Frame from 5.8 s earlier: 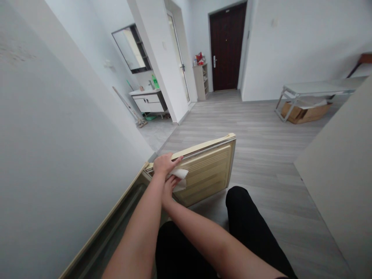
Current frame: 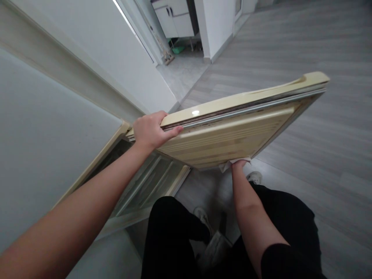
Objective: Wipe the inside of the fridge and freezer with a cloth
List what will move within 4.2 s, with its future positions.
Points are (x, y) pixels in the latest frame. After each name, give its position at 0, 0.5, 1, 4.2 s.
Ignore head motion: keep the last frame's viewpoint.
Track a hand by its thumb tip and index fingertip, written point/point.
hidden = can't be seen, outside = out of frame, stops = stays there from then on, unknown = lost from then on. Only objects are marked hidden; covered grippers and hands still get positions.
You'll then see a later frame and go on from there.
white cloth: (234, 164) (184, 168) (239, 149) hidden
cream-edged freezer door: (228, 132) (221, 135) (216, 137) (222, 176)
left hand: (181, 127)/(167, 124) (182, 125)/(168, 124) (180, 125)/(168, 123) outside/(227, 259)
right hand: (244, 152)/(235, 147) (207, 156)/(196, 149) (230, 141)/(238, 136) unknown

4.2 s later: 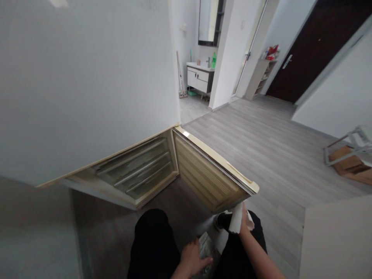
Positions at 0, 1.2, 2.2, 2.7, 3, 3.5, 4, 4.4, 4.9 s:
white cloth: hidden (159, 262) (174, 228) (167, 237) (163, 243) (158, 237) stops
cream-edged freezer door: (210, 174) (163, 191) (136, 182) stops
left hand: (211, 260)/(199, 240) (151, 238)/(145, 231) (76, 201)/(80, 195) (114, 208)/(118, 208) (162, 239)/(166, 231) (155, 239)/(156, 231) (160, 237)/(162, 230) (159, 240)/(162, 231) (156, 237)/(159, 231)

